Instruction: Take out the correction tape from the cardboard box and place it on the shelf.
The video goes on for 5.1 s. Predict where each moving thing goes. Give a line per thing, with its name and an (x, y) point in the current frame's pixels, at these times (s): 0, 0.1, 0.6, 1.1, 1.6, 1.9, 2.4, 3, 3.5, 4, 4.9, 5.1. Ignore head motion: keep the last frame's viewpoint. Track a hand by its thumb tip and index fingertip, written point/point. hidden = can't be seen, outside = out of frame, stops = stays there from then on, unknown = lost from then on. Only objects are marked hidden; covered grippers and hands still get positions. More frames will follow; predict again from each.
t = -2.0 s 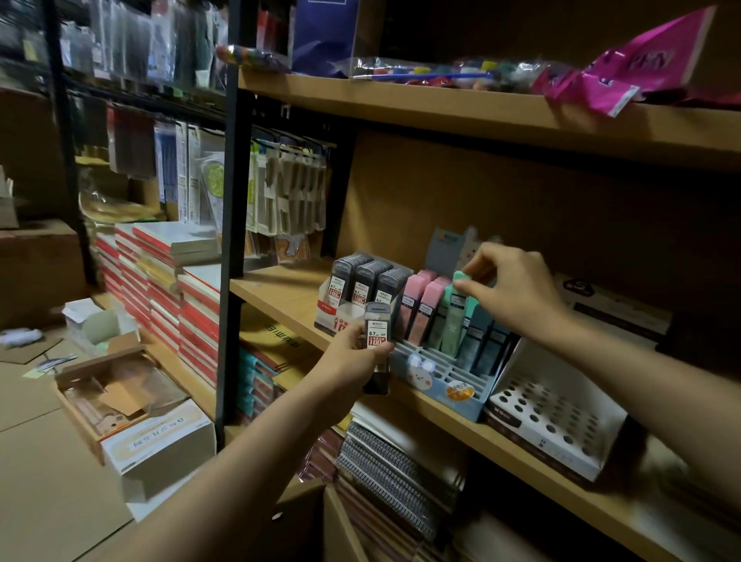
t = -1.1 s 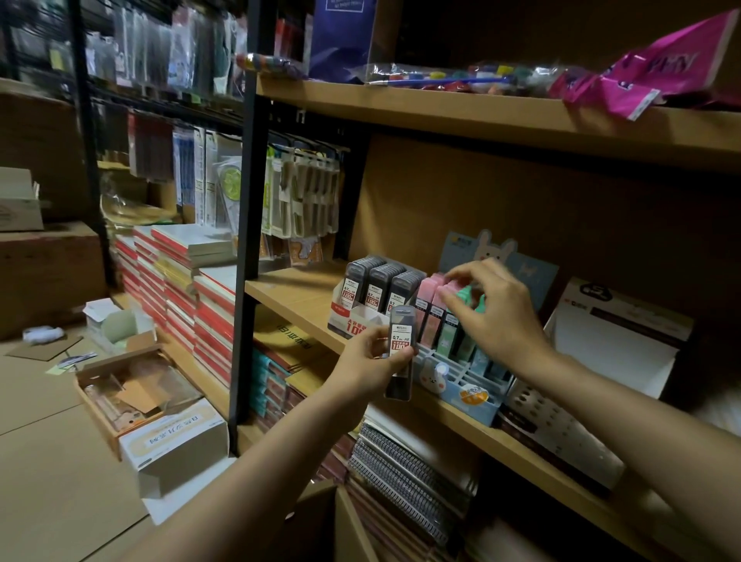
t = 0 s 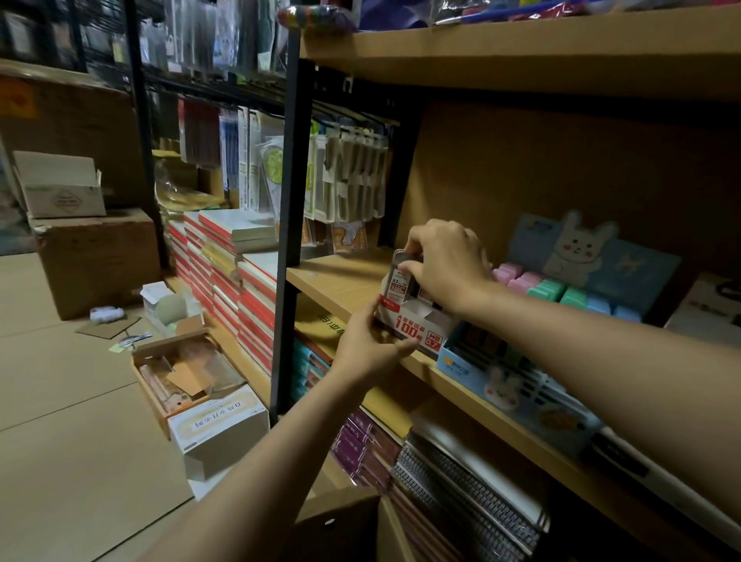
left hand: (416, 341)/(388, 293) (415, 346)/(391, 295) (397, 445)/(397, 393) (364, 400)/(352, 349) (420, 355)/(394, 293) (402, 410)/(392, 365) outside outside outside outside outside outside
right hand: (401, 257)/(408, 250) (402, 257)/(408, 247) (447, 447)/(438, 442) (444, 256)/(426, 240) (401, 283)/(392, 247) (392, 357)/(378, 327) outside outside outside/(379, 545) outside/(401, 541) stops

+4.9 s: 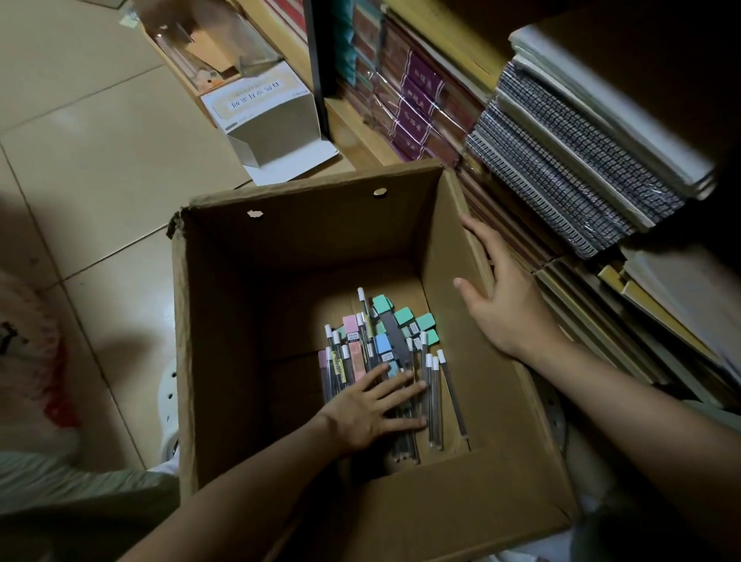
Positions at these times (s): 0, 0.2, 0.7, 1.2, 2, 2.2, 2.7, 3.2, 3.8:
blue correction tape case: (389, 362) (398, 374) (398, 374) (398, 374) (398, 374) (398, 374) (396, 366) (351, 342) (341, 347)
pink correction tape case: (354, 345) (354, 345) (354, 345) (354, 345) (354, 345) (354, 345) (340, 354) (342, 350) (345, 344)
pile of white-capped pen refills: (388, 394) (400, 398) (397, 402) (384, 408) (386, 420) (385, 410) (380, 411) stops
left hand: (380, 435)/(431, 412) (380, 374)/(362, 323) (392, 422)/(382, 370) (397, 470)/(394, 478) (378, 439)/(372, 418) (371, 394)/(320, 358) (346, 396)/(320, 361) (362, 337)/(371, 345) (361, 358)/(343, 352)
right hand: (452, 277)/(465, 210) (450, 277)/(465, 211) (448, 281)/(462, 216) (449, 279)/(462, 216) (456, 280)/(461, 221) (393, 322)/(381, 275) (400, 382)/(407, 344) (365, 364)/(363, 355) (401, 348)/(409, 328)

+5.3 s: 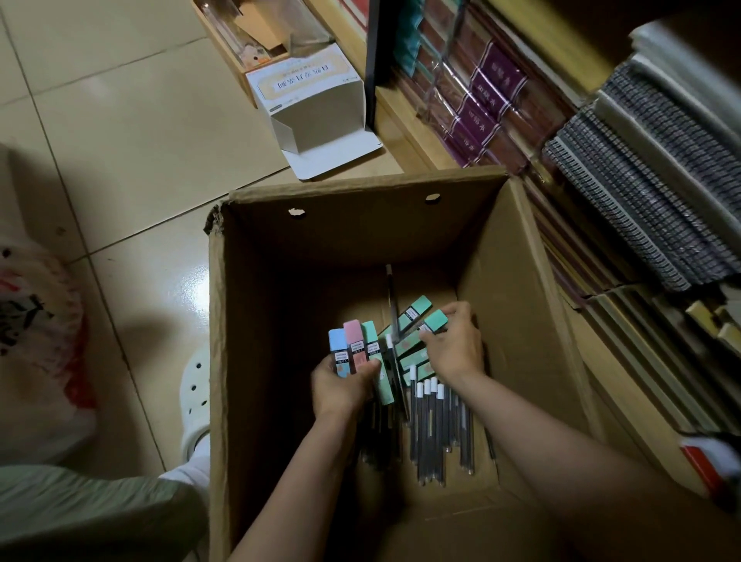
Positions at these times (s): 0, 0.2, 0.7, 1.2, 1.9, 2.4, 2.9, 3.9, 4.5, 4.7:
blue correction tape case: (342, 357) (353, 347) hidden hidden hidden hidden hidden hidden hidden hidden
pink correction tape case: (359, 353) (373, 346) outside hidden hidden hidden hidden hidden hidden hidden
green correction tape case: (377, 362) (393, 356) outside hidden hidden hidden hidden hidden hidden hidden
green correction tape case: (419, 333) (445, 329) hidden hidden hidden hidden hidden hidden hidden hidden
left hand: (375, 361)/(362, 353) (391, 357)/(377, 346) outside unknown
right hand: (423, 330)/(440, 314) (453, 322)/(460, 306) unknown

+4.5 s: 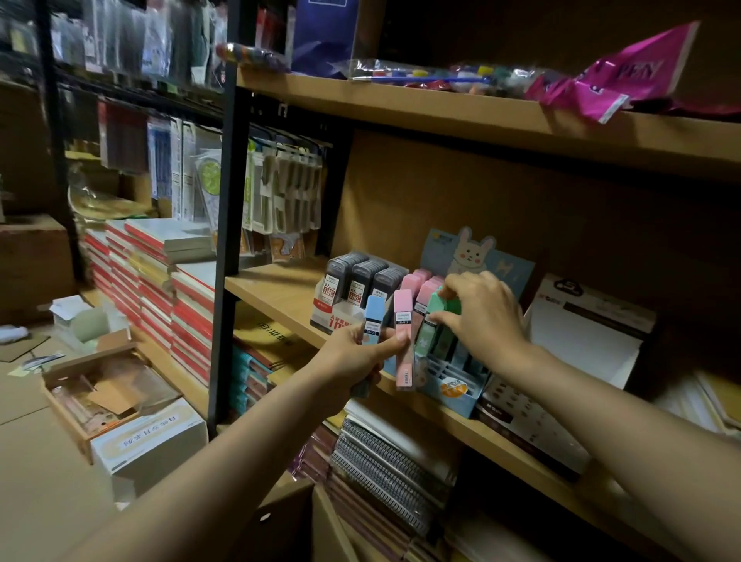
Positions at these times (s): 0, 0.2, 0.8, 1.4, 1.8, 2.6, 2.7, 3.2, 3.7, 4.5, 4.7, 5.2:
blue correction tape case: (370, 330) (376, 329) (341, 329) (364, 336) (381, 329) (496, 336) (491, 340) (488, 347) stops
pink correction tape case: (403, 338) (409, 338) (408, 297) (397, 311) stops
left hand: (406, 337)/(402, 345) (411, 336)/(406, 345) (347, 321)/(358, 319) (366, 332)/(373, 327) (385, 323)/(387, 315) (468, 439)/(478, 379) (468, 439)/(478, 379) (468, 442)/(478, 379) (391, 490)/(394, 464) outside outside outside
right hand: (428, 314)/(442, 298) (424, 288)/(426, 273) (409, 277)/(409, 257) (395, 293)/(401, 274) (399, 268)/(403, 247) (499, 314)/(508, 300) (492, 321)/(500, 305) (486, 336)/(496, 317) (424, 430)/(426, 412) outside outside outside

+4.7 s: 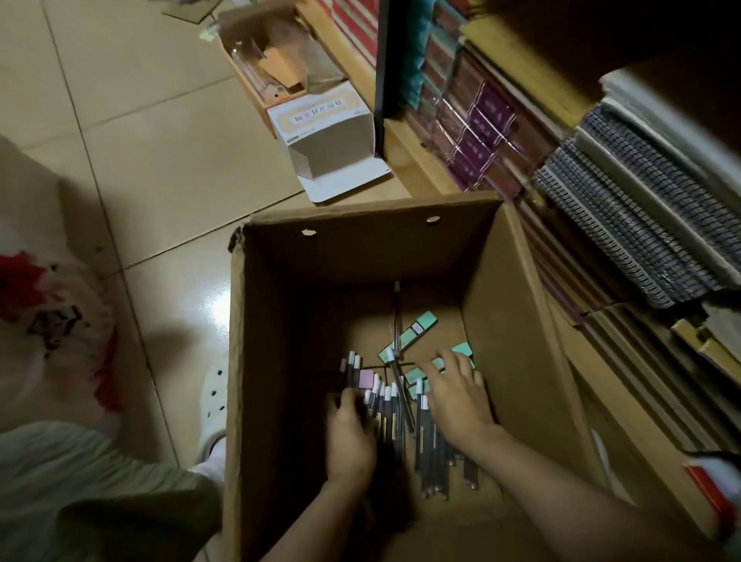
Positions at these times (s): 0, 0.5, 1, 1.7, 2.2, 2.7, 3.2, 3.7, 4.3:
green correction tape case: (408, 336) (408, 336) (408, 336) (413, 331) (434, 323) (449, 319) (493, 260) (392, 340) (355, 321)
green correction tape case: (438, 363) (416, 358) (397, 351) (370, 341) (366, 345) (399, 326) (416, 333) (348, 325) (327, 298)
green correction tape case: (419, 387) (419, 387) (407, 373) (379, 343) (373, 341) (416, 336) (454, 404) (359, 335) (339, 298)
left hand: (366, 418)/(361, 387) (375, 390)/(368, 366) (391, 367)/(392, 350) (375, 364)/(372, 360) (376, 364)/(380, 362) (414, 352)/(423, 352) (456, 334)/(470, 297) (368, 318)/(375, 318) (354, 299)/(341, 295)
right hand: (434, 397)/(420, 354) (428, 369)/(422, 332) (428, 391)/(413, 361) (423, 336)/(415, 301) (425, 335)/(425, 323) (433, 313)/(427, 314) (458, 281)/(459, 277) (382, 336)/(390, 330) (356, 437)/(351, 366)

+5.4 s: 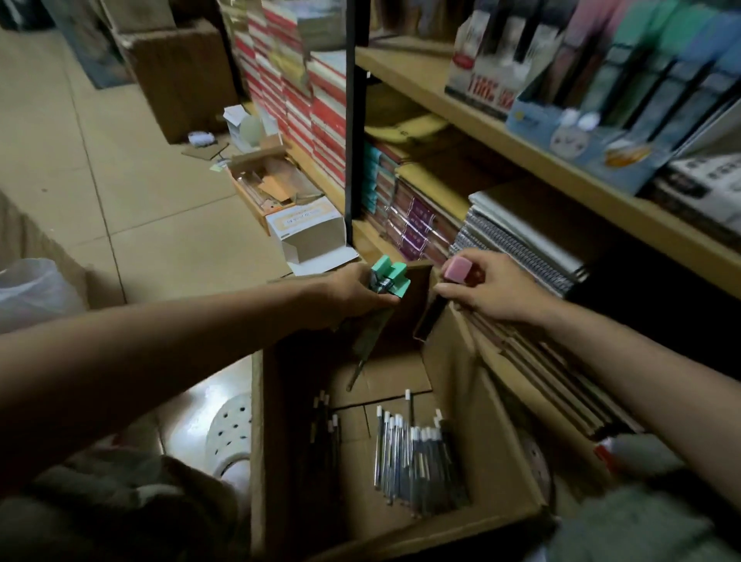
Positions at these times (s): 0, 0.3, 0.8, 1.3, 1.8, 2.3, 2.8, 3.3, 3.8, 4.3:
green correction tape case: (383, 315) (439, 307) (573, 111) (510, 57) (513, 79) (520, 90) (590, 70) (643, 58) (634, 79) hidden
green correction tape case: (376, 276) (437, 258) (535, 67) (459, 34) (465, 49) (474, 61) (510, 56) (497, 91) (518, 98) (546, 93)
green correction tape case: (388, 282) (451, 267) (564, 61) (478, 25) (486, 41) (495, 53) (533, 47) (521, 85) (546, 86) (624, 60)
pink correction tape case: (443, 297) (521, 275) outside outside (584, 39) (586, 58) (590, 45) (596, 29) stops
left hand: (400, 294)/(386, 279) (464, 283)/(449, 272) (599, 75)/(582, 98) (518, 20)/(511, 36) (523, 42)/(511, 59) (530, 54)/(520, 69) (570, 31)/(565, 63) (537, 71)/(549, 80) (564, 63)/(575, 77) (584, 29)/(612, 65)
right hand: (435, 290)/(440, 279) (512, 264)/(510, 251) outside outside (596, 2)/outside (600, 22)/(623, 15) (603, 2)/outside (665, 7)/outside (645, 41)/(679, 21) outside

